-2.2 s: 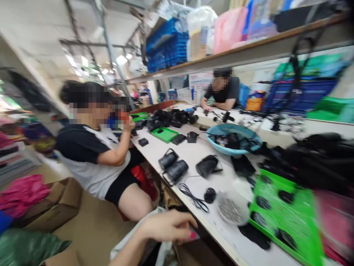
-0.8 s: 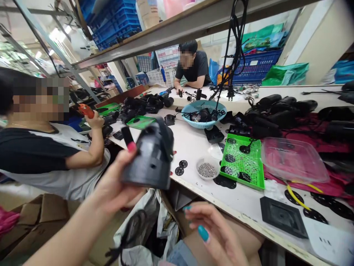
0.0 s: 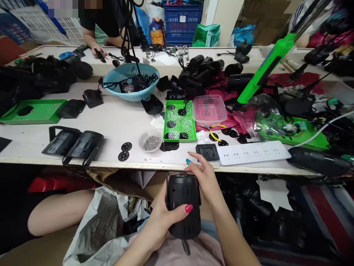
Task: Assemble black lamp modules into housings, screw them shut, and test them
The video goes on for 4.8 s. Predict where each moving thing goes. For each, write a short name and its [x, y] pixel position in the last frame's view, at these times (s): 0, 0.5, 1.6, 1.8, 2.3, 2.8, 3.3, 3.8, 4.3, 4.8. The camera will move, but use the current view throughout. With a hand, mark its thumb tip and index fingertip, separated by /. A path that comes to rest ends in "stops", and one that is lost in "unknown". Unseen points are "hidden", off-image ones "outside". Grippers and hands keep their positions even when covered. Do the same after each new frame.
black lamp housing with module and power cord: [184, 207] [149, 172] [162, 176] [167, 176] [167, 178] [166, 174] [156, 180] [162, 179] [163, 178] [165, 179]
black curved housing cover with bracket: [184, 203] [149, 168] [162, 173] [167, 173] [171, 175] [188, 157] [183, 159] [182, 156] stops
left hand: [191, 200]/[181, 177] [145, 164]/[151, 159] [162, 171]/[163, 167] [168, 171]/[167, 167] [152, 170]/[165, 162] [147, 169]/[163, 162] [135, 172]/[153, 165] [146, 171]/[162, 168] [152, 175]/[161, 171] [152, 176]/[163, 173]
right hand: [189, 161]/[188, 154] [167, 194]/[166, 192] [185, 192]/[184, 205] [186, 190]/[188, 175] [172, 187]/[183, 166] [182, 169]/[188, 160] [185, 171]/[191, 152] [181, 185]/[177, 183] [185, 189]/[179, 189] [176, 192]/[172, 194]

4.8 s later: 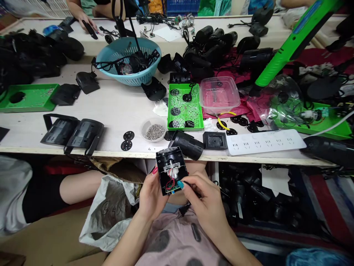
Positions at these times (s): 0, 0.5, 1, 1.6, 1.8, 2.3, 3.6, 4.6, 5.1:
black lamp housing with module and power cord: [172, 171] [172, 169] [167, 167] [163, 165] [159, 163] [165, 167] [138, 167] [41, 190] [19, 194]
left hand: [158, 168]/[168, 163] [169, 185]/[170, 158] [173, 183]/[165, 158] [167, 177]/[152, 155] [164, 176]/[149, 154] [169, 177]/[147, 157] [150, 172]/[133, 158] [35, 210]/[53, 185] [9, 209]/[33, 183]
right hand: [184, 184]/[180, 186] [188, 180]/[185, 185] [183, 181]/[179, 175] [186, 189]/[180, 175] [192, 191]/[183, 180] [189, 182]/[180, 184] [157, 183]/[160, 181] [171, 177]/[174, 168] unknown

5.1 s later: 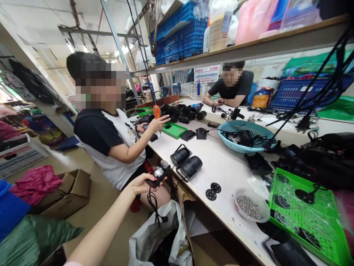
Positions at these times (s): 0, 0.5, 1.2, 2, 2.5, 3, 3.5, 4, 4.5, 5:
black lamp housing with module and power cord: [160, 174] [171, 179] [169, 184] [177, 183] [210, 209] [216, 212] [223, 222] [222, 225] stops
left hand: [157, 180]/[164, 173] [164, 184]/[177, 178] [163, 186]/[174, 182] [179, 191]/[183, 184] [220, 224]/[207, 199] [230, 235]/[216, 207] [208, 205]/[224, 213] [219, 214]/[223, 216] [219, 217]/[226, 220] [218, 216]/[225, 220]

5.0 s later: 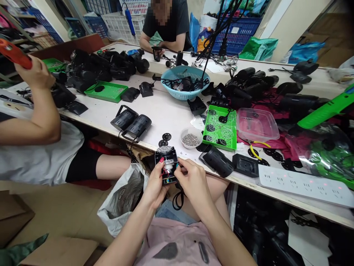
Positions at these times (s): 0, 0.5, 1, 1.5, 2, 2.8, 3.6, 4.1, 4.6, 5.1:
black lamp housing with module and power cord: [167, 166] [177, 165] [178, 159] [182, 161] [151, 157] [118, 151] [105, 145] [105, 148] [105, 147] [101, 150]
left hand: [164, 160]/[170, 161] [161, 155]/[178, 155] [179, 174]/[177, 152] [190, 171]/[178, 152] [145, 161]/[150, 149] [107, 151]/[117, 148] [95, 148]/[103, 143] [96, 151]/[103, 146] [97, 149]/[103, 145] [84, 154]/[102, 146]
right hand: [179, 169]/[173, 164] [196, 168]/[192, 158] [201, 184]/[197, 173] [202, 185]/[196, 178] [165, 157]/[160, 155] [130, 147]/[127, 151] [114, 141]/[114, 146] [111, 143]/[113, 149] [111, 142]/[114, 148] [116, 145]/[119, 144]

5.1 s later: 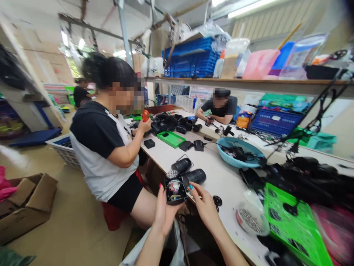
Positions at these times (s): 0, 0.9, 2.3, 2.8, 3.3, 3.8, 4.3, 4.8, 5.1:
black lamp housing with module and power cord: [175, 188] outside [275, 250] [276, 251] [276, 252] [263, 250] [269, 254] stops
black curved housing cover with bracket: [285, 256] [285, 256] [284, 246] [278, 251] [277, 250] [263, 248] [268, 252] stops
left hand: [165, 185]/[176, 184] outside [246, 229]/[259, 230] [255, 233]/[264, 233] [260, 241]/[264, 236] [284, 251]/[251, 229] [290, 257]/[258, 231] [288, 256]/[260, 236] [288, 254]/[260, 232]
right hand: [191, 189]/[187, 188] outside [283, 261]/[310, 243] [277, 261]/[299, 244] [277, 260]/[296, 243] outside/[286, 247] outside/[288, 249] outside/[283, 247] outside/[285, 245]

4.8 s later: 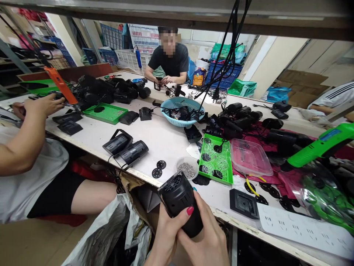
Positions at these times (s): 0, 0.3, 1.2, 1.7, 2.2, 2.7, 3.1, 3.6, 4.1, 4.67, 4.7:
right hand: [185, 217]/[195, 193] [185, 219]/[196, 192] [184, 220]/[197, 193] [186, 221]/[197, 192] stops

